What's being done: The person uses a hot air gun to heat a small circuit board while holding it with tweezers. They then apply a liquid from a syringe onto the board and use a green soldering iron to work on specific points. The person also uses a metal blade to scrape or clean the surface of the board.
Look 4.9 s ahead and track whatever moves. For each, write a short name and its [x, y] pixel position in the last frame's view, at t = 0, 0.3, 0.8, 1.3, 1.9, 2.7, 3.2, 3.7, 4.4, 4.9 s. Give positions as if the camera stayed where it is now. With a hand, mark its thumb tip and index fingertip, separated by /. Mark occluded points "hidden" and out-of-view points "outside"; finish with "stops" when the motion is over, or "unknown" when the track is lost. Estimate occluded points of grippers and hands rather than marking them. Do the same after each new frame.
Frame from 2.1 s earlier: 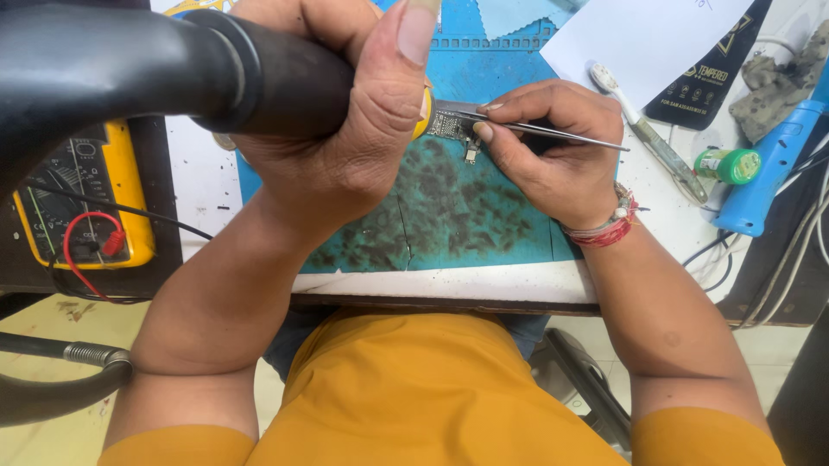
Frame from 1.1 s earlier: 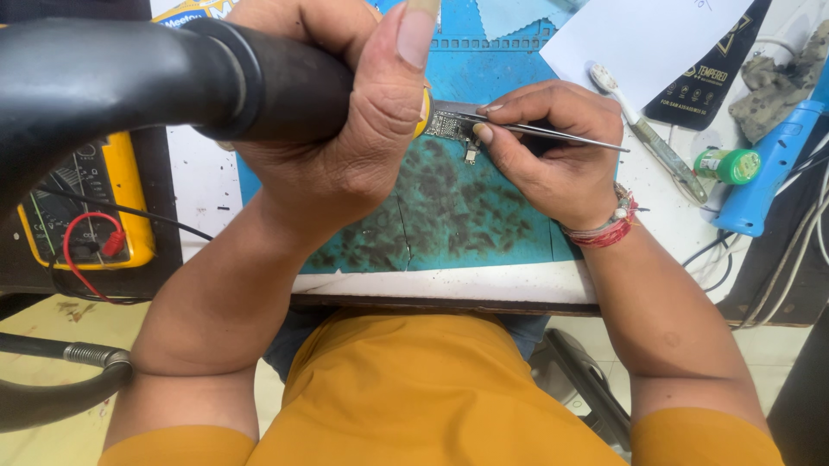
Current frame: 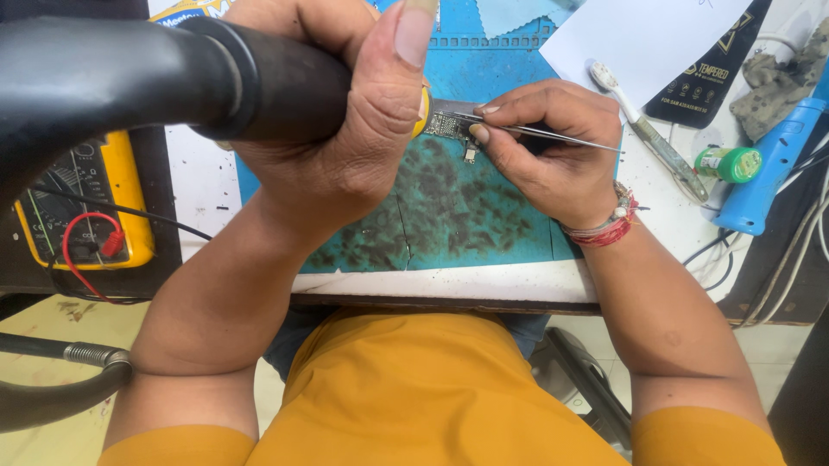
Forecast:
black and yellow hot air gun: [311, 91] [310, 89] [310, 91] [308, 92] [308, 91] [310, 90] [305, 92] [322, 97] [372, 76] [371, 82]
left hand: [415, 28]/[383, 93] [414, 24]/[383, 93] [412, 25]/[385, 94] [407, 31]/[385, 94] [410, 33]/[384, 97] [410, 31]/[383, 95] [410, 34]/[378, 93] [423, 36]/[394, 87] [475, 13]/[445, 79] [462, 30]/[439, 76]

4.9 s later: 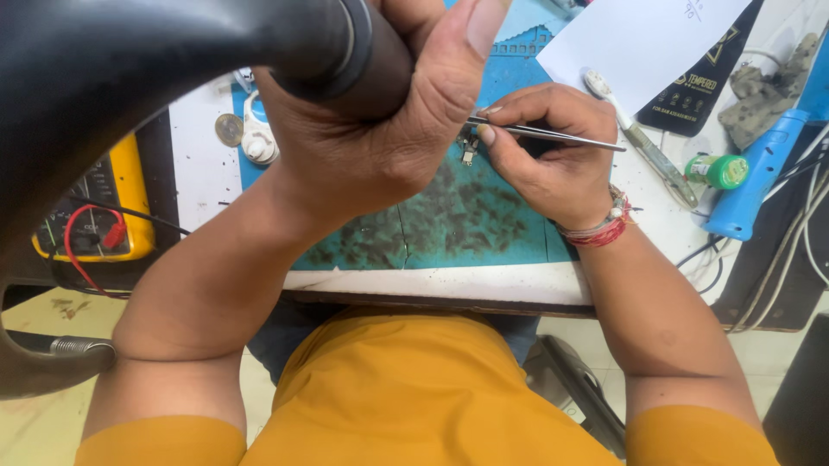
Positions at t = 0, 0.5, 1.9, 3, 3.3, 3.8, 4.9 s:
black and yellow hot air gun: [382, 75] [373, 70] [376, 62] [373, 55] [368, 50] [362, 51] [355, 31]
left hand: [474, 28]/[449, 72] [466, 25]/[430, 74] [471, 12]/[434, 74] [471, 7]/[451, 41] outside/[454, 33] outside/[426, 85] outside/[426, 43]

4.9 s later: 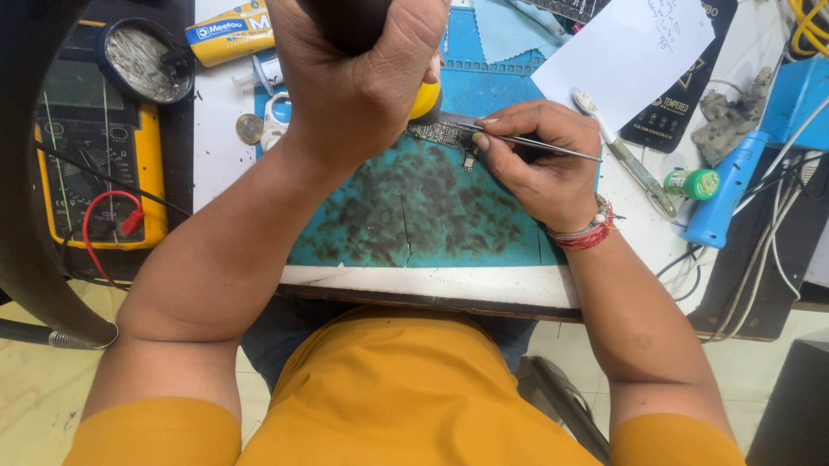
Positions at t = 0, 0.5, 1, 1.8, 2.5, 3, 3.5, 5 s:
black and yellow hot air gun: [370, 32] [371, 31] [369, 33] [350, 40] [78, 255] hidden hidden hidden
metal tweezers: [521, 140] [518, 139] [518, 140] [526, 134] [535, 125] [525, 128] [531, 122] [519, 128]
small circuit board: [440, 135] [440, 135] [440, 135] [440, 135] [440, 135] [440, 135] [440, 135] [436, 151]
left hand: outside/[427, 45] outside/[428, 44] outside/[430, 44] outside/[419, 41] outside/[44, 311] outside outside [465, 185]/[395, 104]
right hand: [483, 138]/[491, 127] [481, 140]/[490, 129] [482, 138]/[490, 127] [489, 130]/[497, 119] [499, 121]/[506, 113] [491, 126]/[499, 118] [496, 118]/[503, 111] [483, 153]/[492, 123]

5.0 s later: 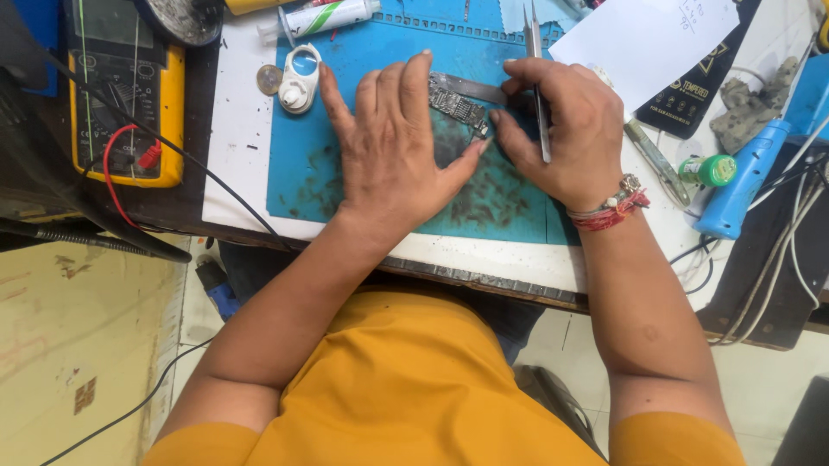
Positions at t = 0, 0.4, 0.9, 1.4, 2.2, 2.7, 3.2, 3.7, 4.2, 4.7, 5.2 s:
metal tweezers: [539, 84] [557, 75] [573, 79] [623, 74] [576, 87] [534, 113] [531, 115] [535, 117] [544, 100] [587, 73] [550, 94]
small circuit board: [455, 106] [446, 125] [443, 115] stops
metal scalpel blade: [487, 92] [494, 71] [501, 65] stops
white syringe with green stripe: [324, 17] [324, 17] [324, 17] [369, 6] [402, 73] [414, 94] [416, 94] [421, 92] [421, 86] outside [357, 0]
left hand: [480, 145]/[418, 52] [447, 176]/[436, 67] [330, 104]/[306, 57] [359, 24]/[346, 5] [411, 84]/[397, 57] [428, 100]/[415, 79] [429, 100]/[416, 82] [432, 99]/[419, 81] [432, 91]/[420, 73] [385, 19]/outside [445, 150]/[428, 77]
right hand: [501, 111]/[513, 77] [523, 89]/[531, 66] [546, 74]/[555, 44] [586, 60]/[591, 28] [531, 106]/[538, 73] [500, 135]/[509, 109] [499, 136]/[508, 113] [501, 137]/[510, 115] [520, 130]/[523, 103] [551, 81]/[546, 67] [521, 110]/[521, 102]

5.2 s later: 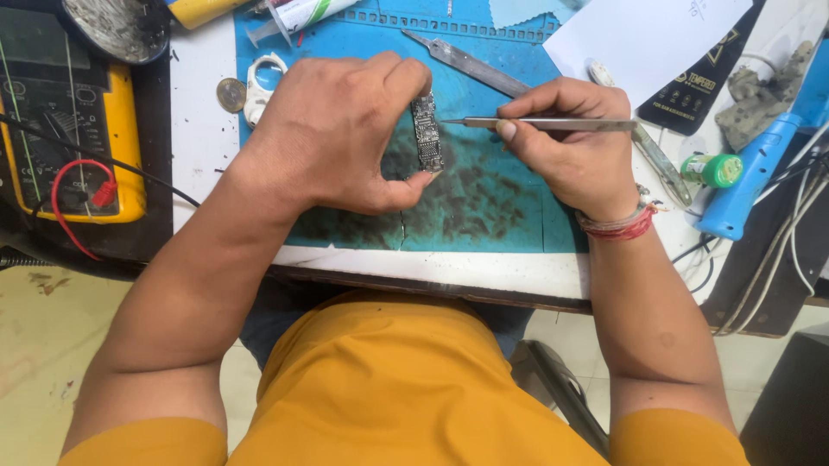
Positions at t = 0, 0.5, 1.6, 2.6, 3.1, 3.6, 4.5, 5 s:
metal tweezers: [538, 124] [536, 135] [538, 139] [638, 102] [694, 81] stops
small circuit board: [426, 129] [427, 135] [428, 136] [425, 139] [421, 147] [419, 142] [416, 119] [415, 134]
green soldering iron: hidden hidden hidden hidden hidden hidden [540, 151] [536, 169]
left hand: [426, 174]/[404, 97] [416, 177]/[408, 98] [415, 179]/[410, 99] [418, 186]/[416, 97] [409, 195]/[417, 108] [396, 186]/[410, 113] [389, 149]/[416, 89] [392, 161]/[411, 101]
right hand: [506, 125]/[507, 116] [501, 136]/[504, 124] [500, 141]/[501, 129] [608, 77]/[682, 29] unknown

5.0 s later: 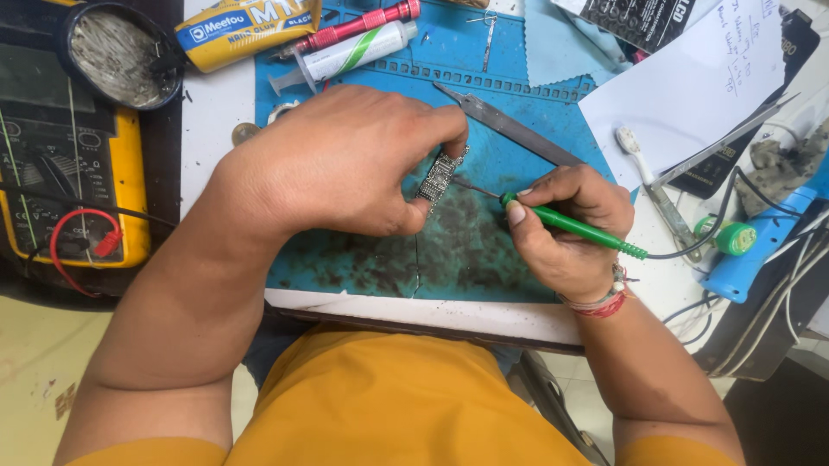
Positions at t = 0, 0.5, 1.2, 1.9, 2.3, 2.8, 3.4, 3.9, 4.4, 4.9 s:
green soldering iron: [560, 221] [559, 225] [557, 224] [557, 227] [555, 229] [557, 230] [547, 238] [546, 237] [556, 235] [546, 238]
right hand: [516, 203]/[531, 201] [514, 208]/[529, 206] [512, 208]/[529, 207] [513, 208]/[529, 207] [513, 211]/[530, 210] [519, 213]/[533, 209] [506, 217]/[523, 215] [505, 217]/[523, 215] [512, 215]/[529, 212] [505, 220]/[517, 216]

